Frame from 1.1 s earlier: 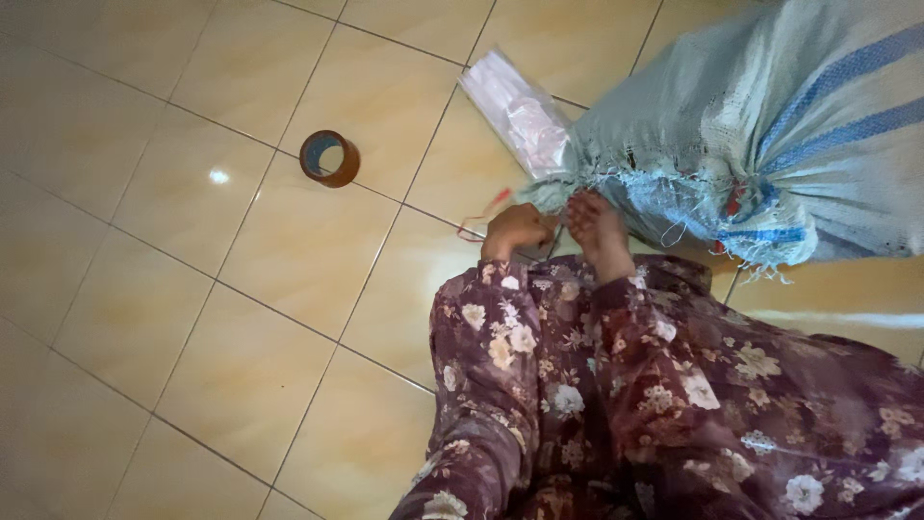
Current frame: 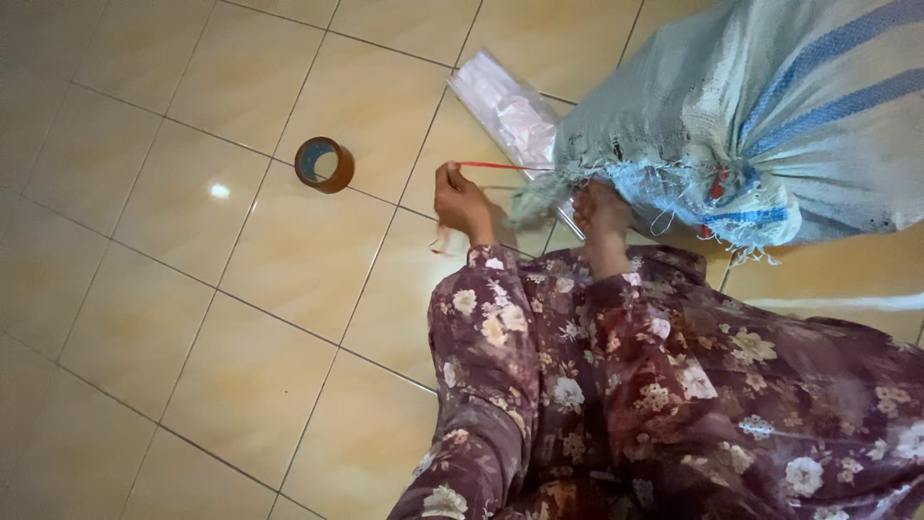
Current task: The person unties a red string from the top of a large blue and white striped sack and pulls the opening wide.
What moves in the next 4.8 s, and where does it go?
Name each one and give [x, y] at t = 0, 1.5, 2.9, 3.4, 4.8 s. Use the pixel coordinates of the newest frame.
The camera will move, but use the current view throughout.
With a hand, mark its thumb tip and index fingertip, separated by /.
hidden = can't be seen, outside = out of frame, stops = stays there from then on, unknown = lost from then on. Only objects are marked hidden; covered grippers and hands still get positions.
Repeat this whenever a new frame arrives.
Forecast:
red string: [491, 165] [497, 229] [587, 209] [583, 280] [667, 276]
left hand: [455, 168]/[460, 169] [582, 220]/[602, 177] [534, 160]/[527, 150] [630, 182]/[630, 177] [563, 157]/[548, 134]
right hand: [594, 188]/[586, 185] [609, 207]/[603, 184] [638, 260]/[636, 244] [621, 273]/[610, 255] [701, 311]/[695, 292]

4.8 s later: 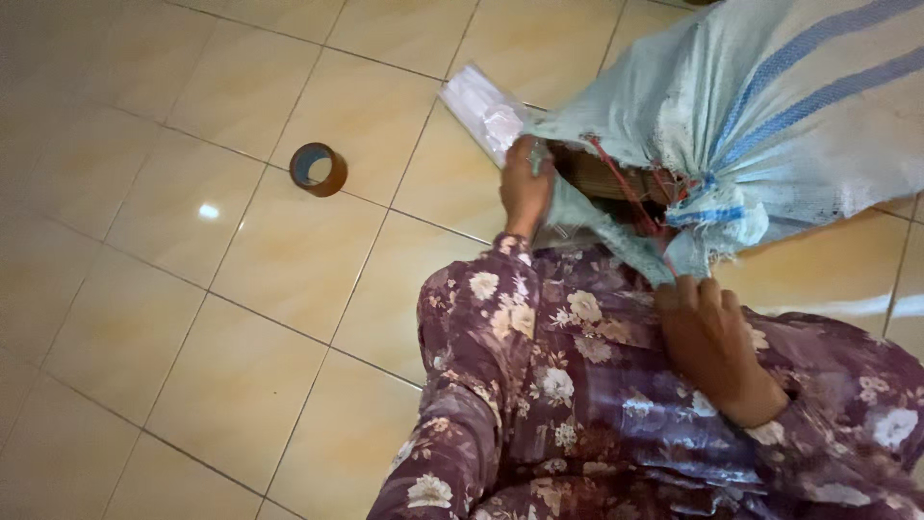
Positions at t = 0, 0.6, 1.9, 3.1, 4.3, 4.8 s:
blue and white striped sack: [736, 123] [761, 103] [847, 67] [836, 32] [841, 57] [830, 71]
pack of clear plastic bags: [485, 113] [485, 113] [485, 113] [485, 113] [485, 113] [522, 128]
left hand: [554, 159]/[539, 137] [652, 194]/[637, 82] [779, 160]/[784, 78] [702, 76]/[725, 52] [650, 92]/[701, 53] [557, 136]/[565, 94]
right hand: [683, 303]/[677, 285] outside outside [802, 148]/[822, 128] [775, 221]/[866, 147] [762, 169]/[762, 149]

